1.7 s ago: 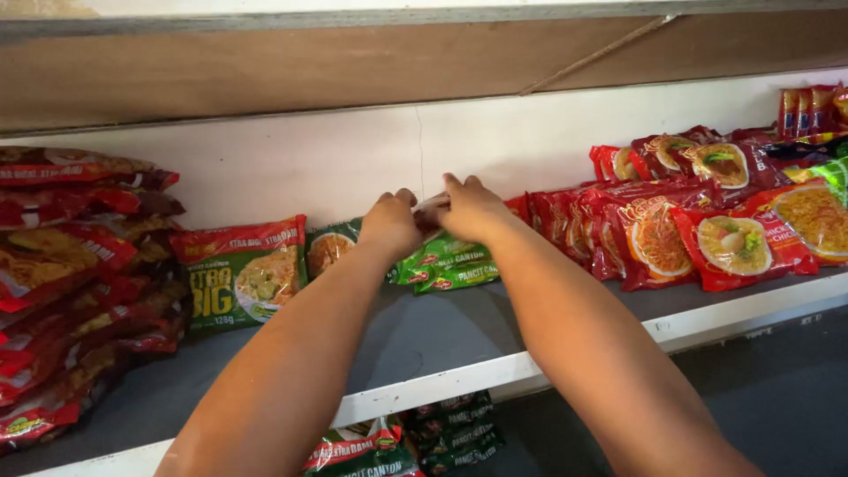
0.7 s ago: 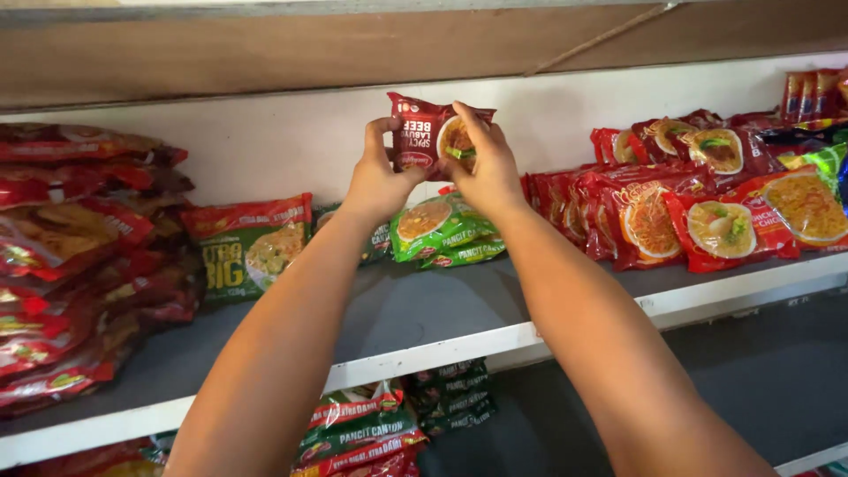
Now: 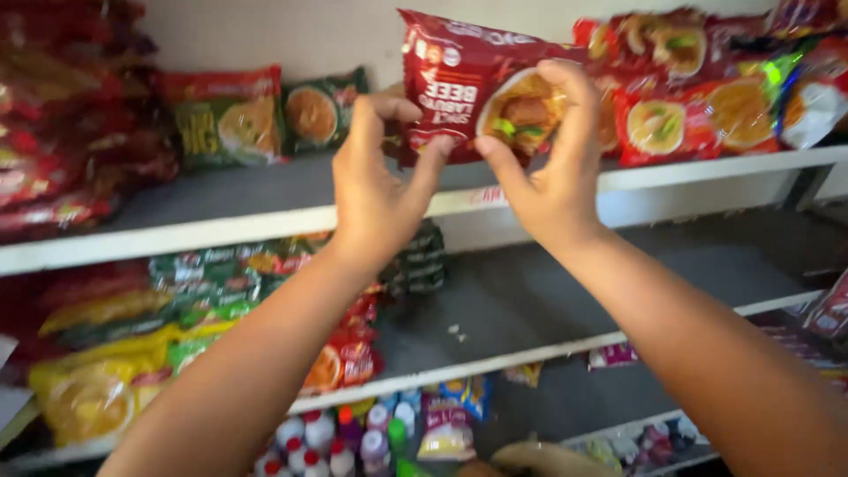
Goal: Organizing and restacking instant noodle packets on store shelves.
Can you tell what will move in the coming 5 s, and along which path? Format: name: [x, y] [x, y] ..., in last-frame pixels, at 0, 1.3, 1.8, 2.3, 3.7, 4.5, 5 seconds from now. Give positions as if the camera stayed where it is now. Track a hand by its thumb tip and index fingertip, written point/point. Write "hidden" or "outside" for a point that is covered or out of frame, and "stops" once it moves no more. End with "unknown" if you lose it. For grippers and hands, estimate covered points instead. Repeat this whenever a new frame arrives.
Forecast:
dark red spicy beef noodle packet: [488, 90] [446, 252] [426, 237] [416, 238] hidden hidden hidden
left hand: [448, 142]/[406, 116] [431, 276]/[420, 264] [423, 262]/[413, 230] [425, 267]/[406, 235] [389, 30]/outside [403, 149]/[391, 83] [380, 151]/[382, 87]
right hand: [486, 140]/[555, 77] [462, 273]/[465, 246] [437, 239]/[438, 230] [423, 254]/[414, 237] [407, 16]/outside [387, 111]/[421, 81] [397, 137]/[413, 96]

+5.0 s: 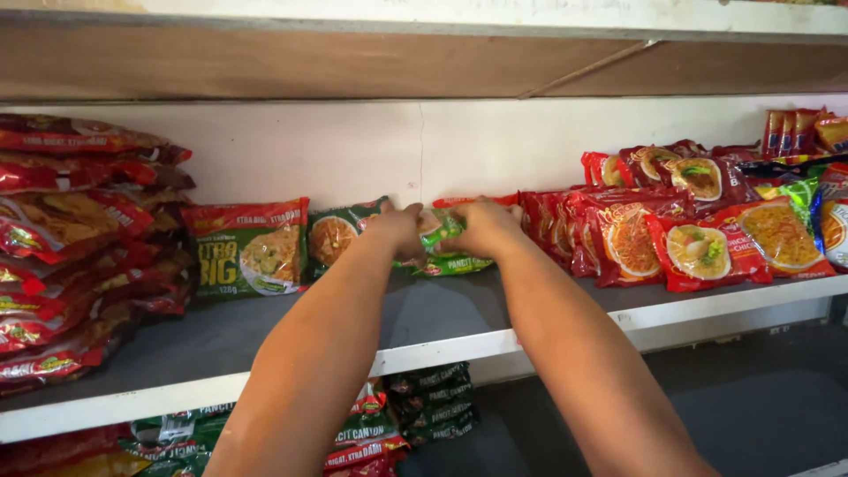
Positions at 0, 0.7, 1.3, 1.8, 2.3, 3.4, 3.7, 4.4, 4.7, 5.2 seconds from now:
light green pancit canton packet: [444, 232] [469, 141] [641, 263] outside [524, 457] [478, 359] [478, 356] [472, 352] [474, 354] [495, 436]
left hand: [419, 268]/[418, 206] [442, 185]/[451, 119] [497, 319]/[519, 257] outside outside/[476, 444] [459, 378]/[447, 348] [466, 364]/[449, 335] [465, 360]/[450, 329] [467, 371]/[454, 335] [505, 457]/[485, 409]
right hand: [439, 255]/[451, 214] [460, 188]/[498, 127] [543, 319]/[631, 208] outside/[633, 447] outside/[533, 411] [470, 377]/[479, 330] [470, 356]/[483, 331] [469, 381]/[459, 338] [477, 384]/[464, 347] [527, 464]/[505, 416]

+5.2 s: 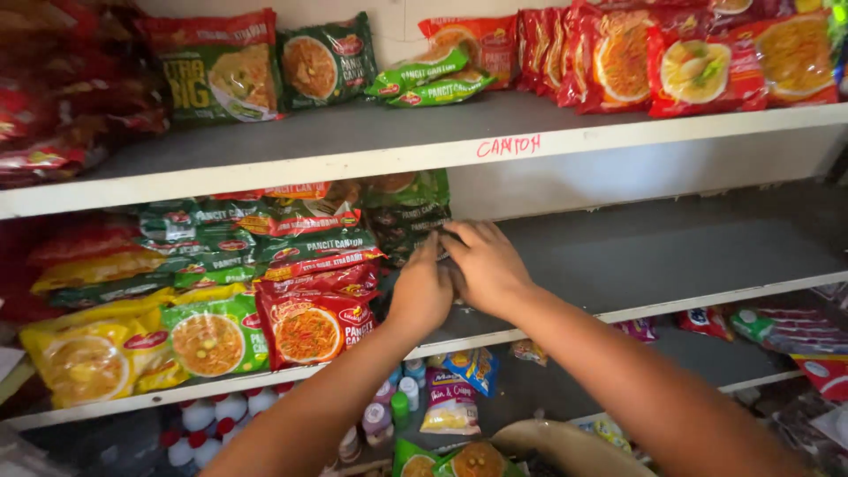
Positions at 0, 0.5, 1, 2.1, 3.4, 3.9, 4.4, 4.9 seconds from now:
light green pancit canton packet: [419, 73] [419, 73] [431, 68] [433, 92] outside outside [512, 178] [445, 292]
left hand: [441, 270]/[430, 233] [379, 128]/[379, 102] [371, 69]/[365, 40] [406, 100]/[375, 40] outside outside [457, 239]/[418, 188] [437, 340]/[418, 293]
right hand: [455, 273]/[443, 236] [408, 116]/[435, 111] [408, 70]/outside [404, 94]/[428, 14] outside outside [507, 240]/[551, 184] [465, 328]/[470, 287]

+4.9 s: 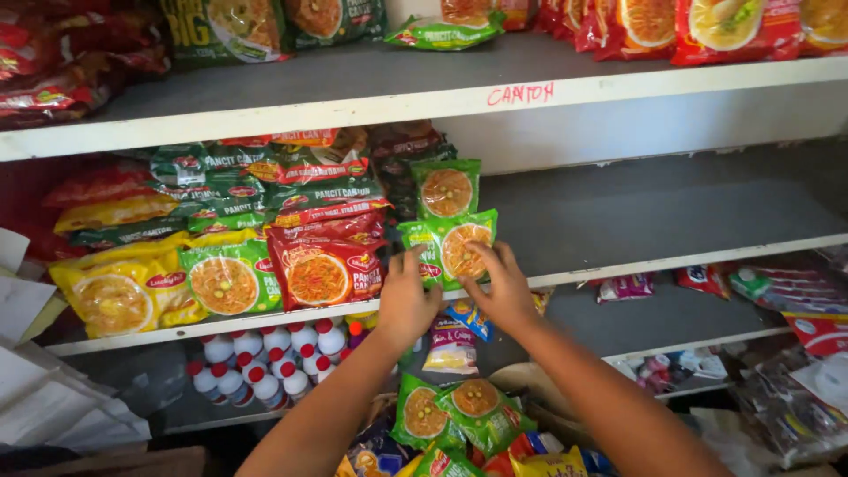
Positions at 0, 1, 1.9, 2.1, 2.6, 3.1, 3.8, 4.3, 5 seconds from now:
light green pancit canton packet: [447, 189] [454, 199] [451, 220] [436, 232] [436, 231] [429, 224] [418, 213] [411, 220] [401, 229]
light green pancit canton packet: [449, 248] [439, 248] [436, 254] [448, 261] hidden hidden hidden hidden [410, 262]
left hand: [438, 289]/[422, 246] [449, 274]/[442, 248] [435, 263]/[434, 255] [434, 268]/[426, 257] [439, 270]/[426, 230] [439, 271]/[430, 237] [439, 277]/[442, 258] [381, 235]/[381, 206] outside
right hand: [463, 279]/[469, 242] [465, 218]/[489, 197] [475, 204]/[477, 197] [465, 194]/[474, 184] [449, 269]/[446, 217] [449, 249]/[434, 217] [448, 242]/[435, 218] [385, 162]/[359, 121] outside

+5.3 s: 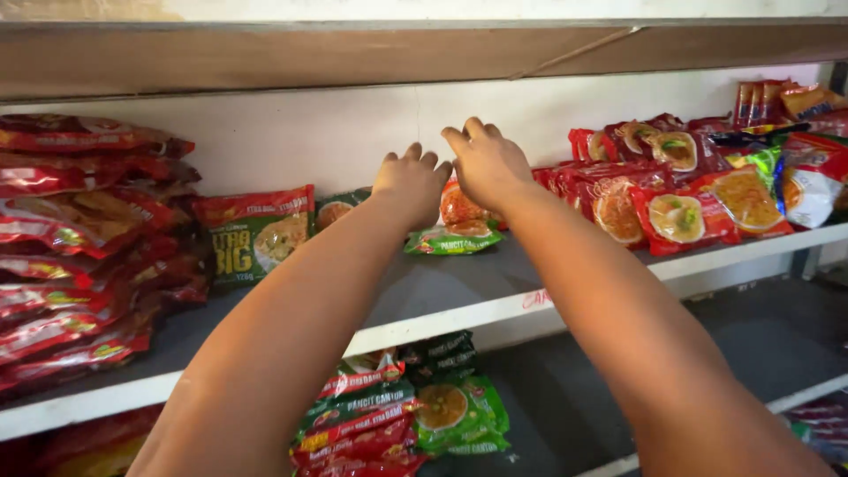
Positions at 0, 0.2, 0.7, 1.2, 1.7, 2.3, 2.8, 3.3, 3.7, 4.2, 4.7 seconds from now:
light green pancit canton packet: [453, 240] [453, 240] [462, 244] [464, 225] [454, 170] [546, 389] [489, 382] [493, 372] [489, 386] [483, 406] [483, 406]
dark green pancit canton packet: [339, 209] [339, 209] [339, 209] [339, 209] [339, 209] [339, 209] [339, 209] [339, 209] [339, 209] [339, 209] [372, 225]
left hand: [430, 198]/[444, 165] [447, 230]/[444, 184] [469, 257]/[449, 220] [447, 246]/[443, 202] [450, 216]/[445, 170] [536, 459]/[554, 421] [496, 420]/[489, 399] [495, 412]/[485, 379] [545, 429]/[538, 403] [448, 264]/[420, 227] [354, 220]/[348, 185]
right hand: [457, 163]/[446, 133] [462, 198]/[450, 161] [451, 242]/[463, 212] [469, 250]/[465, 210] [480, 216]/[477, 162] [579, 448]/[578, 403] [517, 413]/[504, 391] [524, 408]/[515, 357] [559, 402]/[545, 364] [446, 249]/[425, 196] [382, 226]/[368, 179]

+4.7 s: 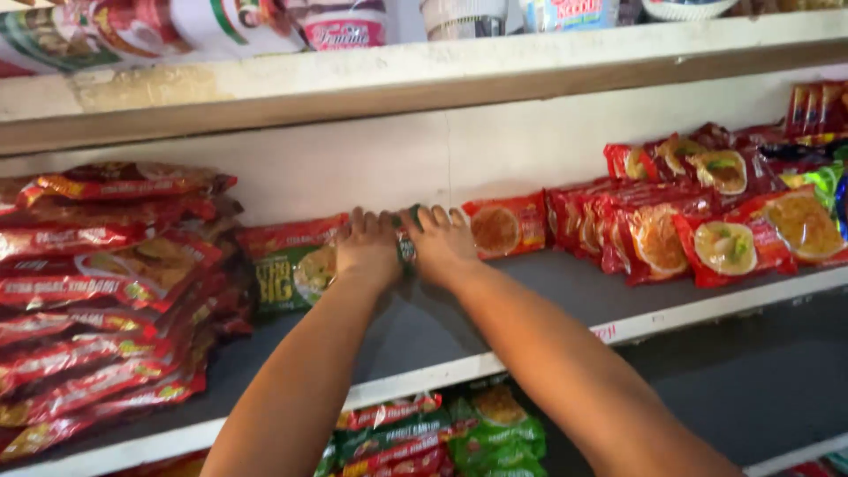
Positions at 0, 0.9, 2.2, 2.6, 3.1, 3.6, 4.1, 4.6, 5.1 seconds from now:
dark green pancit canton packet: [404, 238] [390, 250] [418, 226] [577, 280] [586, 422] [521, 390] [530, 385] [510, 416] [475, 473]
left hand: [391, 243]/[385, 211] [393, 232]/[384, 195] [394, 252]/[384, 226] [553, 314]/[525, 276] outside/[576, 450] [507, 422]/[503, 403] [518, 414]/[514, 386] [533, 401]/[532, 386] [291, 307]/[281, 284]
right hand: [416, 248]/[403, 207] [422, 257]/[412, 204] [466, 240]/[471, 217] [637, 307]/[670, 273] [635, 474]/[642, 425] [547, 404]/[547, 374] [553, 401]/[553, 362] [545, 393]/[543, 364] [320, 313]/[316, 276]

